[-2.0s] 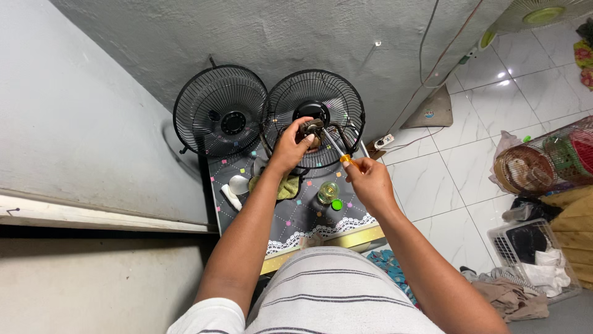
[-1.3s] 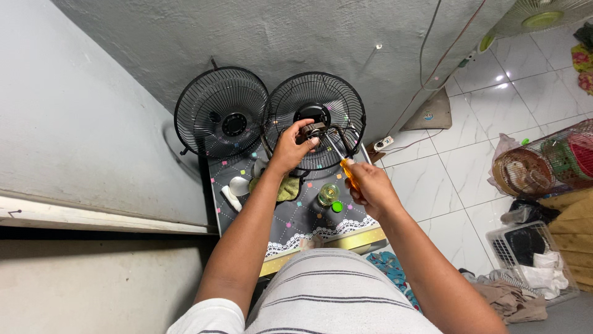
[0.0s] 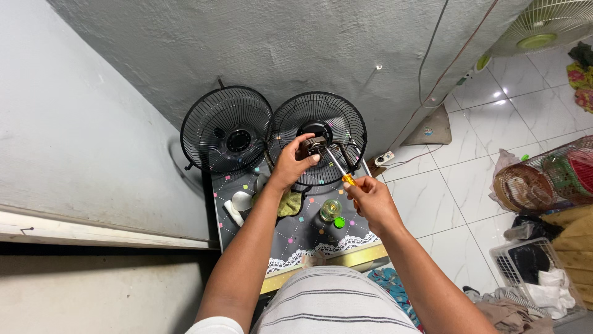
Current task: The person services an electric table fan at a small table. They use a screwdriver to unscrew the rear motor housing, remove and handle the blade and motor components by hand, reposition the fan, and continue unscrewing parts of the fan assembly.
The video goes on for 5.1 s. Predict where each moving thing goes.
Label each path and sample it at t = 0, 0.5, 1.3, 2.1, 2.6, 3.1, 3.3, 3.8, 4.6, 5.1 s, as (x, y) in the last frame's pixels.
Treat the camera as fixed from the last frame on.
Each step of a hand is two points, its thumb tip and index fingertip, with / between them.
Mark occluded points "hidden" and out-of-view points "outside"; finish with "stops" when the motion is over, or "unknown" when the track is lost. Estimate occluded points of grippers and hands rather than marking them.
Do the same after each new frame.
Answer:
orange-handled screwdriver: (347, 177) (346, 178) (346, 180) (345, 180) (344, 178) (345, 180) (347, 178) (345, 176) (332, 183) (332, 183)
right hand: (345, 185)/(348, 189) (345, 185)/(347, 187) (353, 177)/(343, 193) (340, 187)/(349, 184) (346, 181)/(346, 187) (347, 175)/(338, 187) (344, 186)/(350, 182) (343, 180)/(339, 181) (332, 192)/(330, 170) (334, 192)/(332, 170)

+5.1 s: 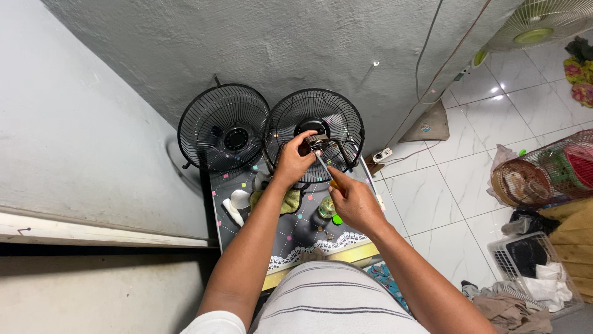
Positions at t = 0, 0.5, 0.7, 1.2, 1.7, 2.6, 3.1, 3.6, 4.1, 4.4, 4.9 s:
right hand: (332, 189)/(331, 167) (332, 191)/(328, 167) (333, 192)/(330, 168) (338, 177)/(331, 183) (341, 176)/(335, 185) (332, 184)/(333, 190) (329, 185)/(337, 186) (329, 186)/(336, 186) (336, 178)/(329, 191) (327, 187)/(332, 187) (331, 183)/(334, 185)

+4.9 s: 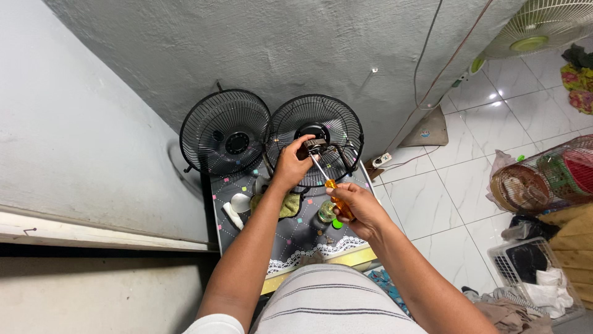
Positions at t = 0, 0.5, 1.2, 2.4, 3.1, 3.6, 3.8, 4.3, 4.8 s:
right hand: (330, 188)/(334, 189) (328, 191)/(336, 189) (330, 189)/(337, 187) (329, 186)/(330, 191) (328, 184)/(331, 191) (327, 185)/(328, 192) (336, 179)/(321, 192) (332, 183)/(328, 193) (328, 189)/(331, 188)

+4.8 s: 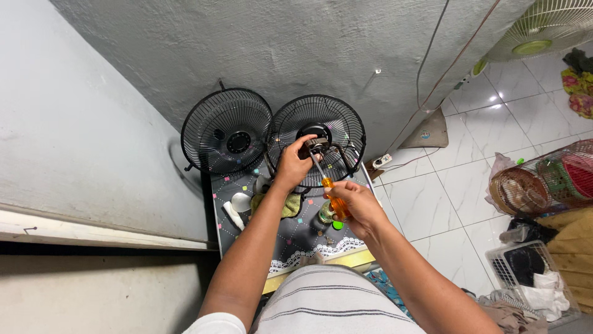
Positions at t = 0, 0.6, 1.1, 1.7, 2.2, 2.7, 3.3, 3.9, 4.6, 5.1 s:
orange-handled screwdriver: (327, 182) (328, 181) (329, 181) (324, 179) (310, 217) (292, 227) stops
right hand: (329, 190)/(331, 189) (337, 179)/(324, 187) (328, 184)/(325, 191) (328, 183)/(319, 181) (304, 217)/(303, 212) (288, 228)/(291, 216) (298, 206)/(301, 203) (320, 154)/(329, 159) (327, 151)/(326, 166) (334, 158)/(332, 152)

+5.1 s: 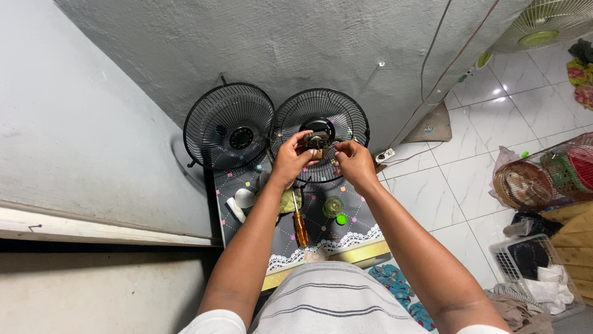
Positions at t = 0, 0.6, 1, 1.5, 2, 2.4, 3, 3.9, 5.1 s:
left hand: (313, 150)/(312, 132) (307, 149)/(306, 134) (309, 152)/(308, 136) (315, 153)/(313, 138) (311, 152)/(309, 137) (310, 150)/(308, 140) (311, 150)/(308, 140) (312, 152)/(306, 146) (320, 152)/(300, 133)
right hand: (337, 153)/(335, 147) (323, 159)/(322, 150) (322, 156)/(315, 154) (328, 151)/(322, 148) (327, 151)/(323, 146) (327, 149)/(324, 146) (328, 150)/(327, 146) (328, 150)/(329, 145) (333, 158)/(336, 151)

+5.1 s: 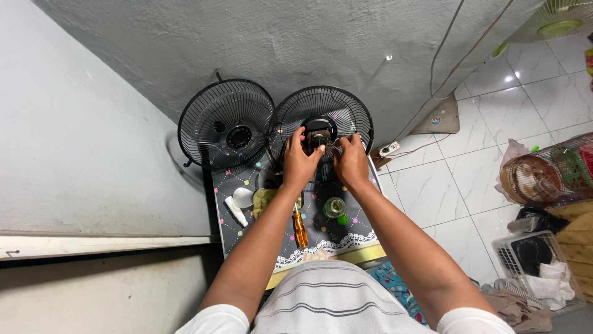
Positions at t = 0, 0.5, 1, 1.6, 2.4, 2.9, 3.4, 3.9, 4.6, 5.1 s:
left hand: (322, 147)/(302, 126) (322, 147)/(301, 127) (318, 147)/(304, 127) (315, 142)/(306, 129) (314, 145)/(305, 132) (313, 147)/(308, 138) (314, 150)/(311, 141) (314, 147)/(310, 139) (318, 135)/(309, 118) (317, 132)/(309, 120)
right hand: (335, 153)/(339, 145) (336, 147)/(338, 143) (334, 137)/(338, 135) (320, 147)/(325, 146) (321, 150)/(331, 148) (319, 147)/(326, 150) (320, 154)/(326, 157) (319, 149)/(325, 153) (329, 153)/(336, 159) (325, 156)/(329, 158)

